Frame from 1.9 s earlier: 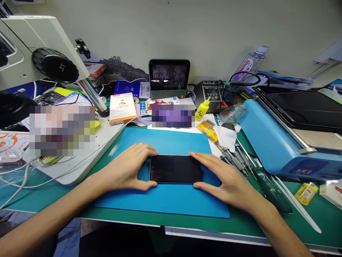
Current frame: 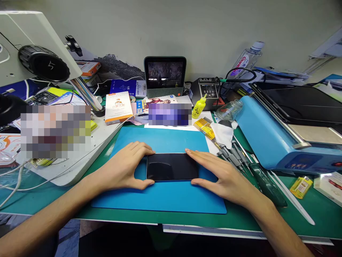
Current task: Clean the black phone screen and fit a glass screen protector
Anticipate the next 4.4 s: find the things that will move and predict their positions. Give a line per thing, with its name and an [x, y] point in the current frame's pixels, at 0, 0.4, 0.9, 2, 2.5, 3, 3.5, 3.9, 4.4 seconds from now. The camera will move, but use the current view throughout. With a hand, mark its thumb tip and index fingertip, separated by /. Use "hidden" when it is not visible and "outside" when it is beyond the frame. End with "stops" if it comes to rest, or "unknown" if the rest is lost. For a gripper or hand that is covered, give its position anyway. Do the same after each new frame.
left hand: [153, 181]/[153, 156] [152, 180]/[154, 156] [153, 180]/[154, 156] [149, 144]/[153, 150] [146, 139]/[148, 138] [144, 138]/[148, 137] [145, 138]/[149, 137] [145, 137]/[148, 135] [149, 137]/[148, 135]
right hand: [195, 179]/[188, 151] [194, 178]/[187, 150] [194, 177]/[187, 150] [157, 193]/[153, 171] [151, 185]/[145, 169] [160, 159]/[152, 151] [154, 172]/[149, 158] [152, 185]/[146, 170] [179, 133]/[168, 141]

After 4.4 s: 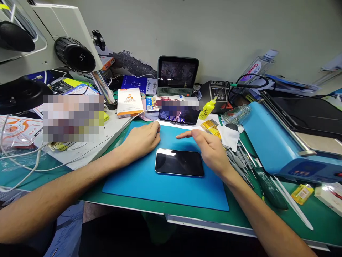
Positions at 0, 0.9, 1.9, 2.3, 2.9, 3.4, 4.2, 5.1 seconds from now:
left hand: [158, 134]/[157, 132] [166, 141]/[157, 145] [166, 141]/[156, 144] [168, 144]/[156, 145] stops
right hand: [192, 131]/[179, 139] [182, 139]/[173, 145] [197, 127]/[190, 145] [196, 128]/[191, 146] [191, 134]/[182, 153] [194, 137]/[191, 137] [191, 152]/[190, 148] [190, 154]/[186, 145]

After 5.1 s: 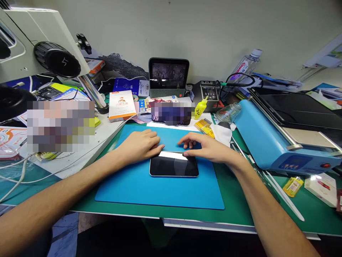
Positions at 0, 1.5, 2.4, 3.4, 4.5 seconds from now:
left hand: [162, 146]/[152, 147] [161, 145]/[153, 147] [161, 144]/[153, 147] [161, 144]/[153, 147] [165, 176]/[171, 151]
right hand: [183, 154]/[179, 146] [183, 153]/[179, 137] [182, 163]/[173, 138] [178, 176]/[166, 139] [185, 173]/[175, 148]

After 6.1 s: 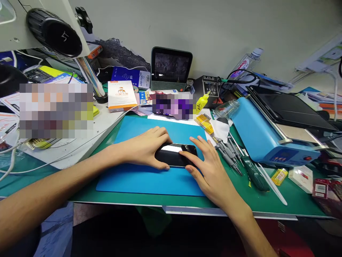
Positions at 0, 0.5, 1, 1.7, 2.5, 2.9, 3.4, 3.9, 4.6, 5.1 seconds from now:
small yellow squeeze bottle: [201, 104] [201, 104] [201, 104] [204, 106] [193, 157] [186, 159] [196, 161] [186, 157] [221, 165] [240, 145]
left hand: [169, 168]/[172, 146] [169, 168]/[172, 146] [169, 167]/[173, 146] [175, 157]/[173, 147] [155, 111]/[155, 125] stops
right hand: [186, 167]/[180, 153] [188, 168]/[180, 155] [221, 138]/[219, 127] [202, 105]/[208, 98] [189, 162]/[187, 149] [184, 165]/[181, 154] [196, 166]/[190, 155] [188, 163]/[180, 152] [221, 171]/[212, 158] [235, 142]/[235, 127]

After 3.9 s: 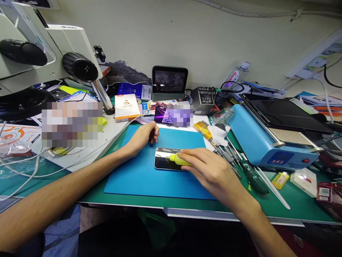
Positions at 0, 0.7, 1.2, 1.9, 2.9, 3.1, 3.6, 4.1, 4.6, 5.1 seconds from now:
small yellow squeeze bottle: [182, 159] [213, 166] [230, 148] [197, 112] stops
white cleaning wipe: hidden hidden hidden hidden [193, 161] [194, 179] [202, 172] [192, 164] [188, 148] [185, 161]
right hand: [185, 165]/[177, 156] [216, 172]/[207, 161] [227, 145]/[227, 132] [209, 118]/[209, 111] [200, 171]/[194, 160] [198, 177]/[192, 160] [209, 170]/[207, 167] [199, 174]/[194, 168] [186, 172]/[185, 151] [184, 180]/[184, 156]

